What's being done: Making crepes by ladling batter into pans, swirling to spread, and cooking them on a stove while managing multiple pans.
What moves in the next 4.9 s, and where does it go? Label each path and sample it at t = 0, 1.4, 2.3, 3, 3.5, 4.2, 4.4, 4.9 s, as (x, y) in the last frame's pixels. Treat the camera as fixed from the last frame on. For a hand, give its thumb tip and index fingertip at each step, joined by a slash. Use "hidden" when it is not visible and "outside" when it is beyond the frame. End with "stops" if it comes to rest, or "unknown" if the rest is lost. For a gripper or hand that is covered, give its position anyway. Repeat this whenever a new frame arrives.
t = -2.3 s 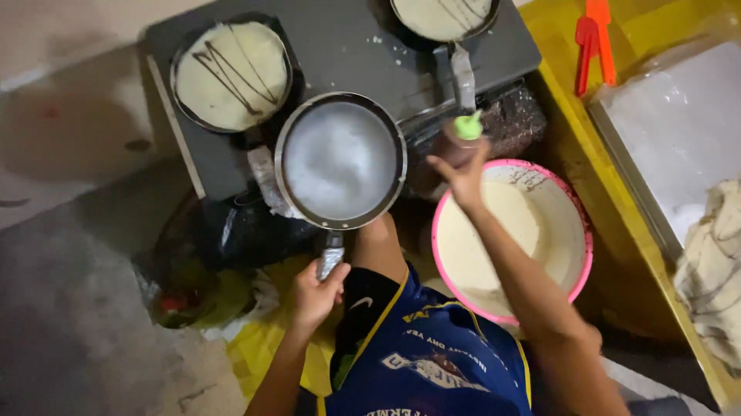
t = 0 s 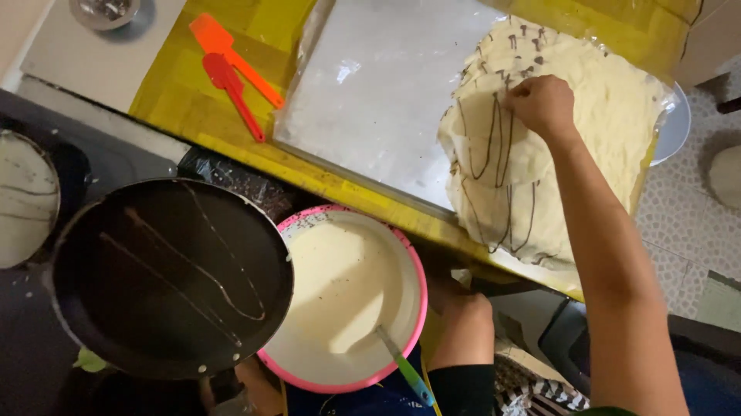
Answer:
black frying pan with wrapped handle: (171, 280) (236, 394) (264, 342) (284, 296) (331, 360) (356, 351) (358, 346) (301, 365)
ladle with green handle: (399, 358) (382, 334) (347, 325) (342, 349) (378, 295) (382, 296) (392, 283) (397, 327)
left hand: (190, 394)/(188, 399) outside (264, 394)/(264, 410) (318, 379)/(318, 389) (317, 410)/outside outside (331, 409)/outside outside
right hand: (509, 99)/(509, 102) (425, 357)/(424, 364) (422, 395)/(404, 374) outside (423, 371)/(425, 344) (422, 384)/(426, 359) (428, 368)/(435, 342) (416, 382)/(406, 364)

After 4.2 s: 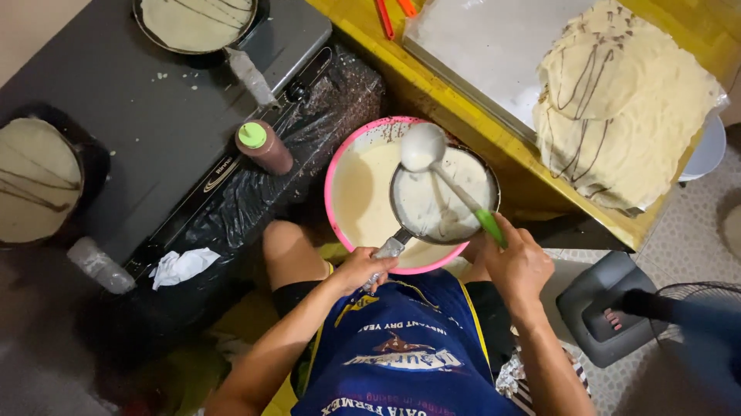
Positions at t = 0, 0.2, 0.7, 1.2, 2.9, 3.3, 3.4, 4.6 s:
black frying pan with wrapped handle: (445, 194) (445, 193) (406, 185) (397, 187) (44, 187) stops
black frying pan with wrapped handle: (30, 180) (30, 180) (30, 180) (30, 180) (658, 90) (610, 84) (616, 70) (279, 160)
ladle with green handle: (454, 185) (461, 181) (441, 240) (435, 250) (447, 252) stops
crepe with chocolate stripes: (30, 180) (30, 180) (30, 180) (30, 180) (668, 88) hidden hidden (594, 83)
left hand: (399, 259)/(388, 269) (399, 253)/(388, 264) (340, 241)/(331, 239) (335, 241)/(335, 244) (155, 270)/(172, 279) (211, 264)/(251, 266) (249, 263)/(271, 272) (319, 273)/(317, 277)
right hand: (488, 236)/(497, 216) (492, 231)/(503, 212) (463, 267)/(454, 255) (433, 263)/(438, 245) (588, 204)/(600, 198) (616, 176)/(637, 146) (634, 167)/(649, 132) (551, 130)/(560, 119)

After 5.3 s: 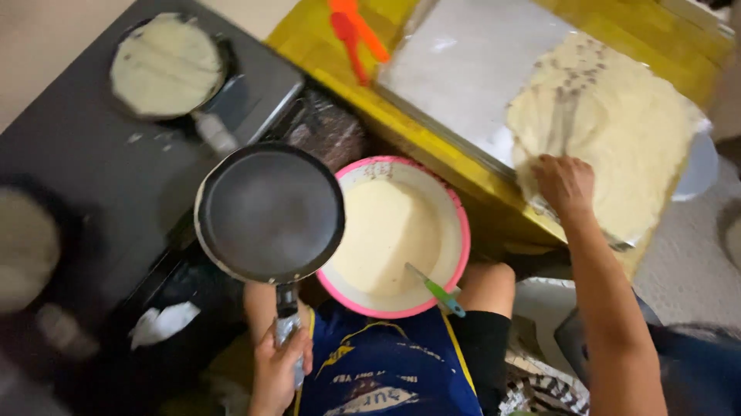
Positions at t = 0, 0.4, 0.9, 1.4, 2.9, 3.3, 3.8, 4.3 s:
black frying pan with wrapped handle: (270, 213) (106, 257) (237, 270) (371, 265) (338, 246) (334, 240) (352, 236) (354, 220)
ladle with green handle: (432, 287) (432, 287) (432, 287) (432, 287) (419, 264) (422, 268) (441, 278) (400, 250)
chocolate squeeze bottle with green cap: (239, 205) (239, 205) (320, 265) (434, 295) (209, 235) stops
crepe with chocolate stripes: (562, 125) (548, 137) stops
left hand: (304, 328)/(301, 339) (212, 359)/(212, 363) (267, 362)/(263, 377) (354, 342)/(351, 344) (314, 320)/(293, 335) (309, 311)/(295, 326) (314, 295)/(296, 299) (322, 271)/(321, 289)
right hand: (542, 166)/(542, 168) (310, 234)/(316, 184) (293, 291)/(303, 238) (410, 318)/(416, 269) (460, 283)/(462, 276) (458, 278)/(459, 276) (517, 304)/(504, 274) (478, 294)/(469, 264)

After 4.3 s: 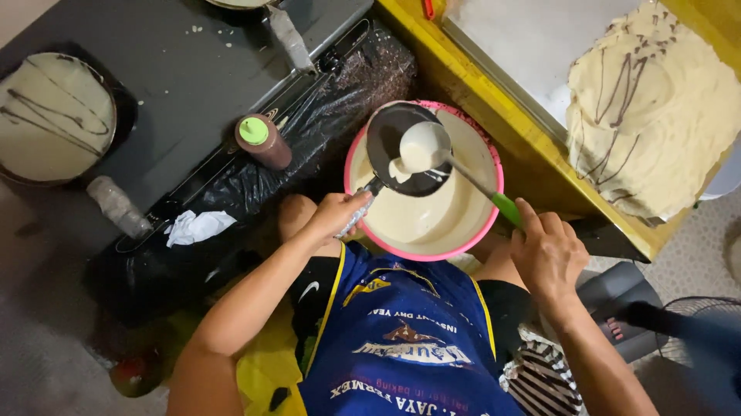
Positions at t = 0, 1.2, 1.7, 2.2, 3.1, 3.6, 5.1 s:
black frying pan with wrapped handle: (409, 149) (449, 169) (463, 165) (421, 159) (373, 160) outside outside
black frying pan with wrapped handle: (243, 3) (243, 3) (243, 3) (243, 3) (243, 3) outside (673, 48)
ladle with green handle: (463, 173) (483, 171) (496, 162) (457, 226) (466, 251) stops
crepe with chocolate stripes: outside outside outside outside outside outside (617, 110)
left hand: (370, 193)/(363, 213) (418, 211)/(403, 225) (408, 229)/(397, 240) (366, 223)/(356, 223) (368, 232)/(358, 241) (317, 73)/(325, 97) (432, 200)/(432, 213)
right hand: (523, 233)/(522, 202) (525, 232)/(530, 207) (536, 233)/(545, 205) (483, 257)/(494, 256) (354, 99)/(363, 89) outside (667, 162)/(691, 140)

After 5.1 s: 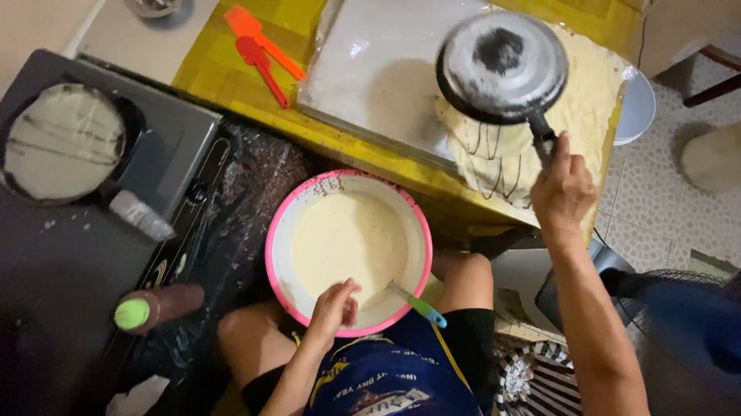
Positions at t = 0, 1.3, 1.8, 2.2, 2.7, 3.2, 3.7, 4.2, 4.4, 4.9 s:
black frying pan with wrapped handle: (502, 67) (275, 288) (326, 277) (222, 271) outside (303, 267) (310, 247) (290, 243) (291, 241) (312, 216)
ladle with green handle: (415, 303) (415, 303) (415, 303) (415, 303) (405, 294) (396, 284) (406, 264) (349, 256) (340, 239) (341, 280)
chocolate squeeze bottle with green cap: (160, 307) (336, 320) (388, 297) (305, 286) (165, 286) stops
left hand: (351, 280)/(360, 289) (290, 375)/(290, 388) (324, 355)/(325, 365) (257, 370)/(263, 382) outside (295, 349)/(285, 368) (283, 322)/(267, 332) (276, 311)/(281, 328) (276, 316)/(288, 334) (330, 312)/(338, 322)
right hand: (547, 165)/(557, 141) (324, 345)/(322, 287) (370, 317)/(378, 266) (282, 314)/(306, 248) (207, 312)/(219, 253) (431, 294)/(431, 300) (470, 283)/(458, 264) (426, 283)/(405, 264) (418, 268)/(398, 251) (436, 313)/(407, 297)

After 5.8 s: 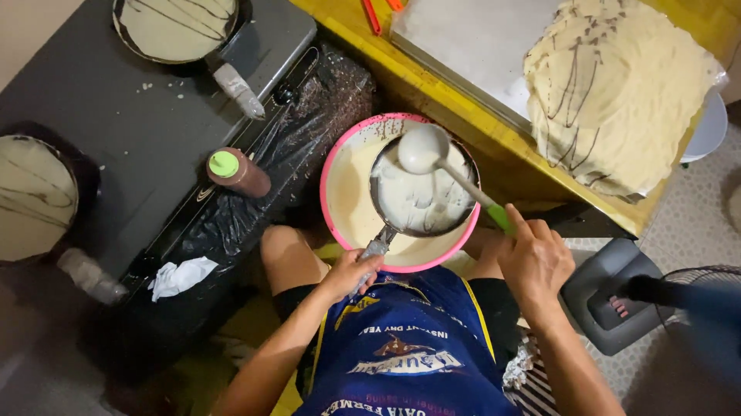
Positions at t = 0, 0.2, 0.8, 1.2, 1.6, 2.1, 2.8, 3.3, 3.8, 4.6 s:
black frying pan with wrapped handle: (425, 185) (426, 187) (402, 183) (363, 166) (353, 160) (364, 158) (335, 166) (340, 160) (349, 163) (353, 168)
ladle with green handle: (459, 179) (478, 165) (446, 225) (459, 186) (404, 202) (418, 244) (401, 185) (388, 240) (411, 225) (420, 178)
left hand: (384, 257)/(376, 268) (381, 257)/(374, 268) (334, 254)/(317, 247) (345, 255)/(330, 263) (341, 260)/(329, 270) (351, 257)/(336, 270) (334, 263)/(329, 277) (338, 260)/(335, 274) (343, 263)/(339, 274) (345, 266)/(341, 279)
right hand: (516, 234)/(513, 206) (519, 231)/(524, 200) (475, 243)/(479, 239) (465, 203)/(465, 192) (411, 221)/(408, 203) (454, 281)/(434, 259) (406, 215)/(407, 194) (417, 271)/(400, 249) (441, 258)/(423, 239) (446, 211)/(434, 192)

